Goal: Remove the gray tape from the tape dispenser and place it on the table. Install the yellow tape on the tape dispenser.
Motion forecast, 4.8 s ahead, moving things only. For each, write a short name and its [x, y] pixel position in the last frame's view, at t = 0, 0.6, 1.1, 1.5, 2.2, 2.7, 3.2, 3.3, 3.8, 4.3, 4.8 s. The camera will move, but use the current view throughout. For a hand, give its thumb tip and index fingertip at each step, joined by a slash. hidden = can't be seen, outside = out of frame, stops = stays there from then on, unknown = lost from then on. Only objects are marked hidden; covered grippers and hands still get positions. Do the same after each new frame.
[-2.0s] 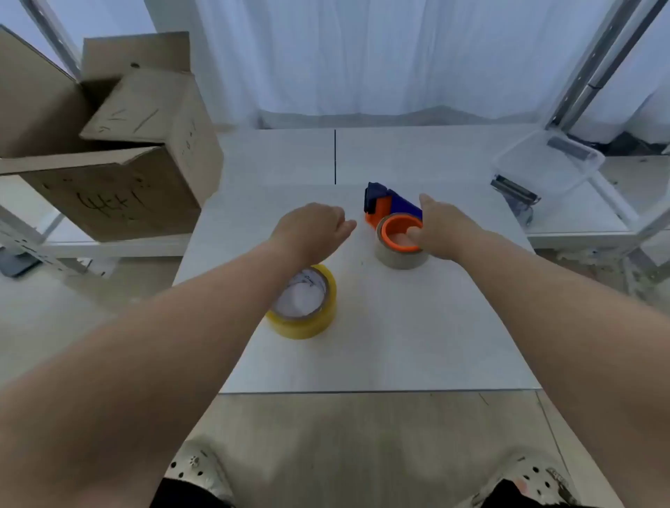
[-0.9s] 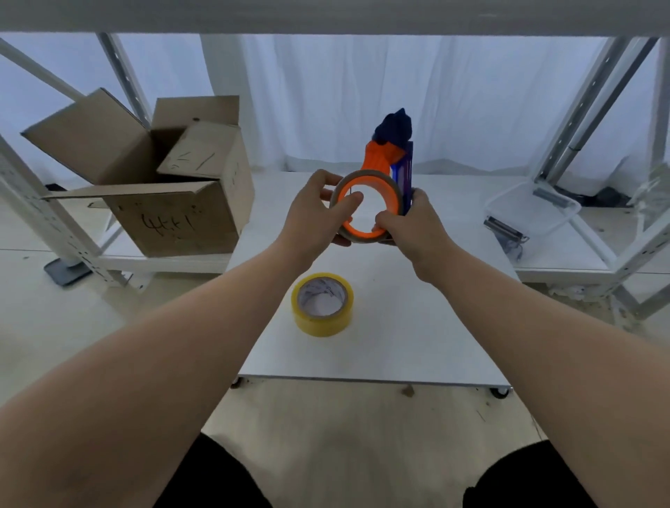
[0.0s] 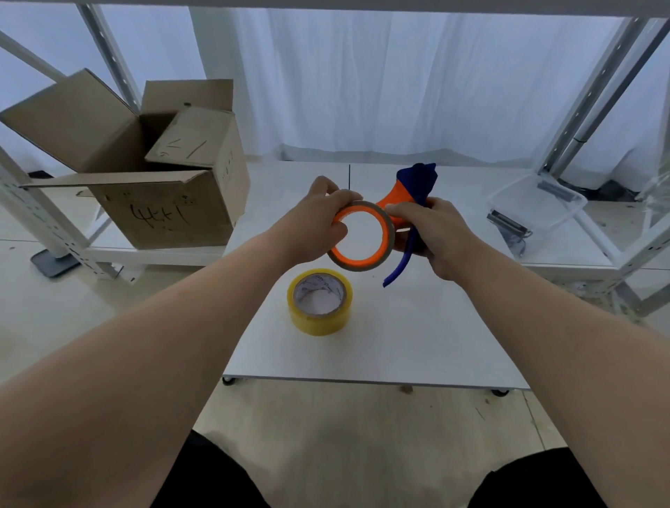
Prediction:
gray tape roll: [360, 237] [372, 244] [353, 230] [360, 221] [302, 210] [308, 233] [299, 232] stops
orange and blue tape dispenser: [398, 213] [402, 222] [394, 224] [399, 223] [391, 222] [375, 243] [387, 248] [389, 255] [397, 278] [394, 288] [393, 288]
yellow tape roll: [319, 301] [319, 301] [319, 301] [319, 301] [319, 301] [319, 301] [319, 301] [319, 301] [319, 301] [333, 276] [357, 219]
left hand: [346, 219]/[361, 189] [375, 284]/[383, 197] [355, 272]/[362, 194] [367, 257]/[350, 185] [321, 224]/[283, 195] [324, 247]/[293, 215] [331, 246]/[341, 244] [326, 259]/[340, 251] [324, 273]/[331, 266] [337, 255]/[334, 251] [344, 190]/[340, 187]
right hand: [385, 211]/[394, 204] [391, 214]/[407, 206] [387, 198]/[403, 196] [398, 193]/[421, 186] [401, 193]/[420, 194] [384, 212]/[388, 221] [397, 214]/[396, 230] [393, 221]/[394, 234] [390, 252]/[395, 255] [393, 255]/[410, 241] [368, 187]/[361, 206]

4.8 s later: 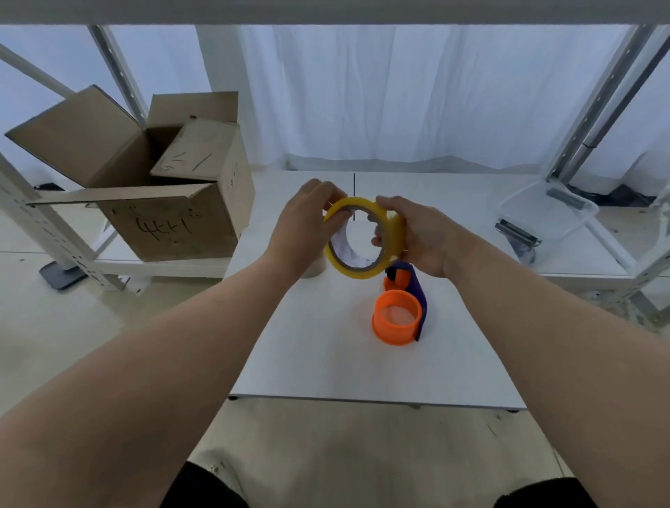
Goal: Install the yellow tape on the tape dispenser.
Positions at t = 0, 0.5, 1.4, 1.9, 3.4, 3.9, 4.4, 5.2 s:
yellow tape roll: [362, 237] [375, 253] [363, 260] [373, 239] [380, 245] [385, 243] [367, 247] [368, 244]
left hand: [349, 206]/[345, 203] [376, 213]/[375, 223] [377, 211]/[362, 235] [379, 228]/[363, 222] [357, 246]/[367, 241] [358, 239]/[374, 234] [364, 213]/[370, 226] [364, 254]/[367, 213]
right hand: [373, 203]/[367, 222] [385, 222]/[387, 232] [376, 212]/[367, 222] [381, 227]/[381, 229] [385, 235]/[391, 217] [401, 214]/[398, 208] [383, 215]/[380, 211] [370, 214]/[373, 228]

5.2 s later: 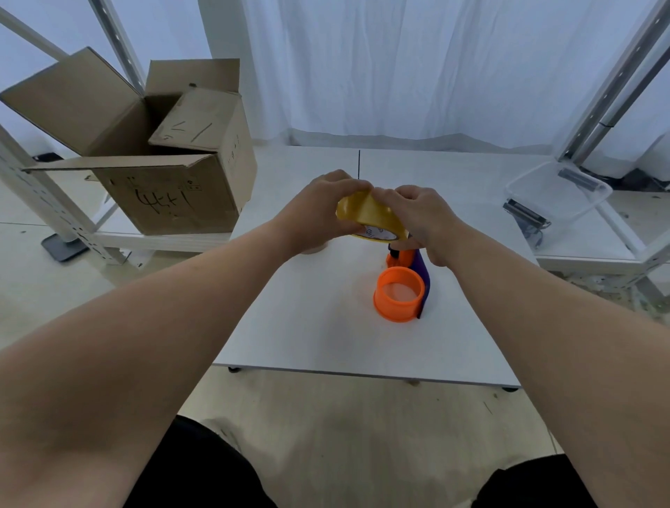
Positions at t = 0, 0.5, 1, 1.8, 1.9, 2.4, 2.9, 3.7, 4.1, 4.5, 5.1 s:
yellow tape roll: [372, 216] [374, 231] [388, 230] [386, 214] [386, 210] [389, 213] [378, 206] [380, 212] [392, 205] [374, 220] [366, 203]
left hand: [368, 226]/[372, 185] [364, 235]/[367, 199] [372, 227]/[374, 195] [367, 220]/[365, 188] [365, 217]/[363, 187] [384, 191]/[384, 168] [341, 178]/[352, 173] [350, 191]/[349, 195] [361, 175]/[372, 185] [358, 159]/[363, 196] [353, 149]/[358, 179]
right hand: [376, 184]/[378, 200] [387, 204]/[371, 196] [399, 163]/[388, 190] [411, 163]/[398, 187] [413, 160]/[402, 186] [407, 154]/[399, 187] [388, 181]/[379, 168] [397, 183]/[378, 173] [422, 165]/[413, 172] [380, 171]/[376, 174] [387, 162]/[384, 157]

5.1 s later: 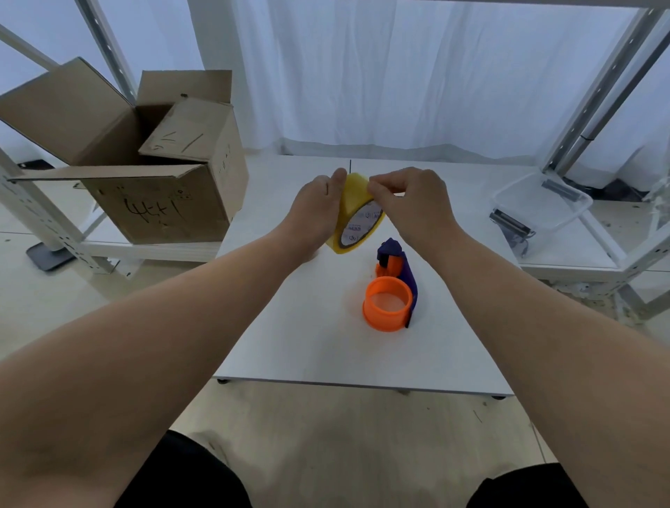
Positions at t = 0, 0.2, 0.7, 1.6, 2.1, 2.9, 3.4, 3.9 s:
yellow tape roll: [354, 215] [352, 212] [362, 202] [362, 209] [361, 217] [379, 202] [387, 200] [377, 210]
left hand: [341, 163]/[346, 192] [343, 168]/[339, 199] [357, 170]/[347, 194] [364, 183]/[348, 191] [366, 188]/[350, 205] [352, 156]/[368, 168] [358, 162]/[370, 164] [339, 166]/[353, 181]
right hand: [373, 176]/[370, 170] [376, 183]/[373, 185] [392, 202]/[385, 192] [385, 189]/[381, 193] [385, 200]/[387, 204] [406, 167]/[414, 169] [418, 174]/[419, 171] [396, 179]/[390, 177]

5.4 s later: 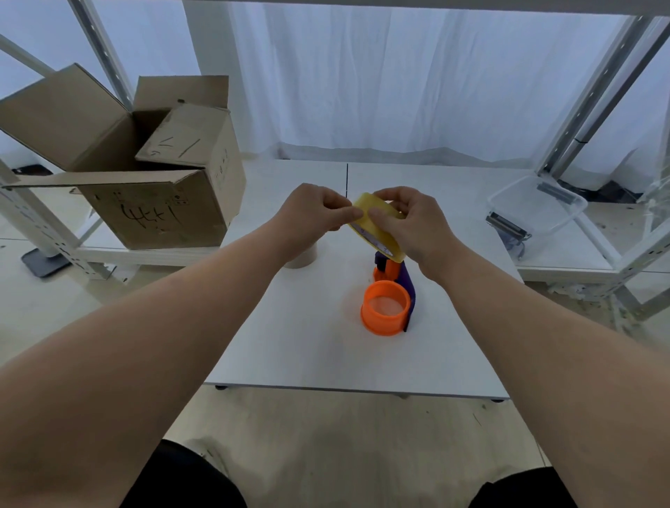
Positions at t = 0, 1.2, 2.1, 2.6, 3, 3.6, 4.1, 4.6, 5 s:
yellow tape roll: [378, 226] [361, 238] [380, 253] [384, 262] [393, 275] [398, 269] [376, 271] [355, 295] [355, 300]
left hand: [360, 207]/[355, 211] [331, 226]/[328, 230] [337, 203]/[337, 206] [336, 206]/[336, 209] [379, 234]/[338, 186] [402, 224]/[392, 228] [370, 214]/[368, 223] [362, 241]/[359, 252] [364, 250]/[362, 259]
right hand: [370, 204]/[373, 192] [355, 225]/[348, 205] [354, 218]/[371, 231] [368, 211]/[367, 215] [393, 222]/[385, 226] [401, 214]/[400, 220] [402, 213]/[411, 218] [399, 298]/[400, 301] [396, 288]/[393, 295]

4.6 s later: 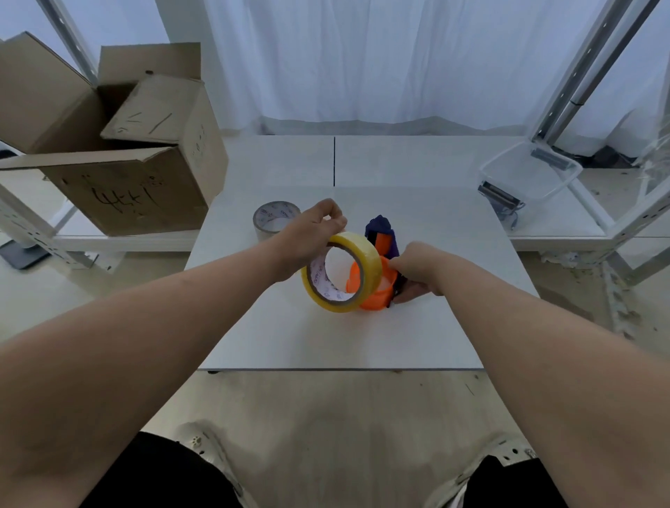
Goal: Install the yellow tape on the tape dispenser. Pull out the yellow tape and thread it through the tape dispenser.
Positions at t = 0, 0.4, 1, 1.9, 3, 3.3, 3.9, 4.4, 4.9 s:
orange and blue tape dispenser: [380, 264] [368, 257] [371, 251] [355, 222] [349, 191] [357, 188] [355, 186] [358, 208] [361, 221]
yellow tape roll: [341, 272] [341, 278] [337, 271] [328, 253] [328, 225] [340, 213] [347, 215] [351, 239] [359, 252]
left hand: [346, 216]/[344, 227] [348, 224]/[346, 234] [342, 223]/[342, 232] [330, 196]/[332, 206] [324, 161]/[321, 175] [318, 161]/[316, 180] [305, 167]/[305, 180] [304, 181]/[302, 189] [316, 165]/[314, 169]
right hand: [388, 273]/[389, 277] [385, 263]/[381, 271] [377, 255]/[386, 254] [364, 245]/[363, 232] [335, 207]/[347, 187] [339, 206]/[367, 171] [346, 214]/[370, 171] [347, 228]/[366, 193] [357, 226]/[366, 204]

